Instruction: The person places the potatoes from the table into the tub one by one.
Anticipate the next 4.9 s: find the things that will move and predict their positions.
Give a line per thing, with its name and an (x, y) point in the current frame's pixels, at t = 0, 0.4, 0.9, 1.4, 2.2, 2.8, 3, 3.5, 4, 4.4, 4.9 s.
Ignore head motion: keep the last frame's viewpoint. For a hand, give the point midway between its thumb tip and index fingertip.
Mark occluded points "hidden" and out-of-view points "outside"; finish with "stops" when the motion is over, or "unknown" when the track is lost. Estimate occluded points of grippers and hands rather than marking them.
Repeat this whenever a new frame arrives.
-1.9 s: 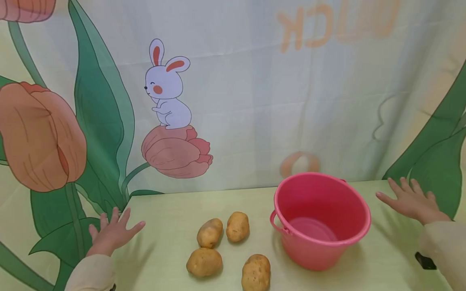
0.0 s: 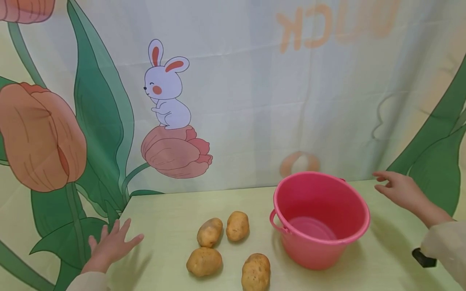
left hand: (145, 221) (148, 221) (155, 221) (161, 225) (169, 230) (179, 235) (181, 236) (189, 240) (195, 246) (199, 247) (203, 250)
right hand: (361, 178) (360, 178) (355, 179) (351, 181) (347, 185) stops

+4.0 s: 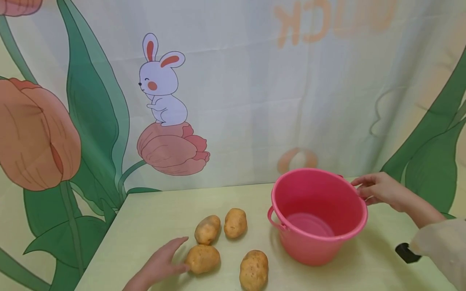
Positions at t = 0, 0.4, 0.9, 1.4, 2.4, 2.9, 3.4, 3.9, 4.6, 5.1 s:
large yellow-brown potato: (202, 259) (202, 259) (202, 259) (205, 260) (206, 260) (207, 259) (208, 254) (213, 254) (215, 250) (220, 243)
left hand: (193, 243) (197, 245) (201, 247) (204, 248) (205, 251) (207, 250) (207, 246) (210, 245) (213, 242) (217, 235)

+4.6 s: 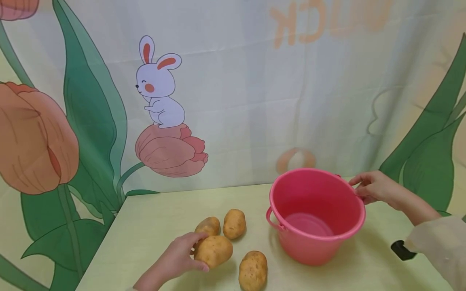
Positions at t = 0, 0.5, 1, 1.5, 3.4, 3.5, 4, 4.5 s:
large yellow-brown potato: (213, 251) (218, 244) (222, 238) (227, 230) (250, 203) (253, 201) (260, 195) (271, 191)
left hand: (211, 243) (215, 237) (219, 231) (224, 224) (245, 198) (247, 196) (254, 191) (265, 187)

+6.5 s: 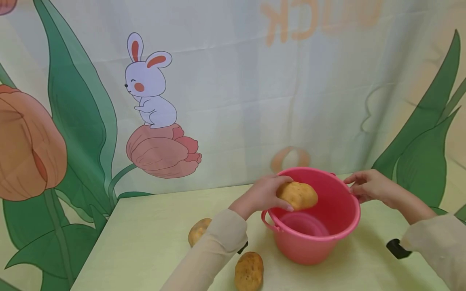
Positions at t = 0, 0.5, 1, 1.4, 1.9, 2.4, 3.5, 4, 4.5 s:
large yellow-brown potato: (297, 196) (300, 201) (299, 211) (298, 216) (297, 220) (296, 223) (309, 228) stops
left hand: (289, 190) (291, 195) (292, 204) (291, 207) (289, 211) (289, 212) (289, 206) (284, 197) (277, 191)

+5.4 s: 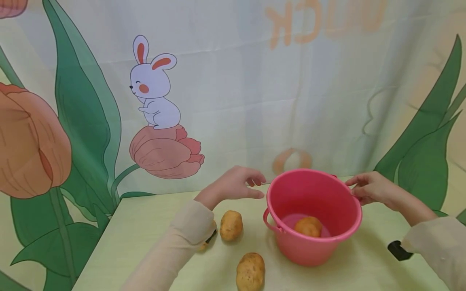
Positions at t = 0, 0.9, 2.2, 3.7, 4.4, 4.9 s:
left hand: (262, 187) (246, 193) (226, 213) (211, 224) (203, 226) (203, 228)

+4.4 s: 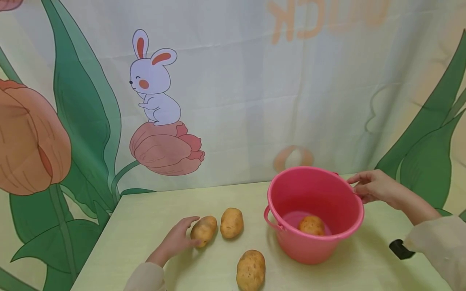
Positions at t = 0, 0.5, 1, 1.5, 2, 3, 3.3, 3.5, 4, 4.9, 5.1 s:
oblong potato with a gray patch: (204, 231) (204, 231) (205, 230) (205, 230) (202, 228) (198, 220) (199, 218) (199, 214) (198, 212) (204, 203) (208, 203)
left hand: (204, 223) (204, 225) (205, 225) (205, 225) (202, 223) (197, 216) (198, 214) (198, 211) (198, 209) (203, 201) (206, 201)

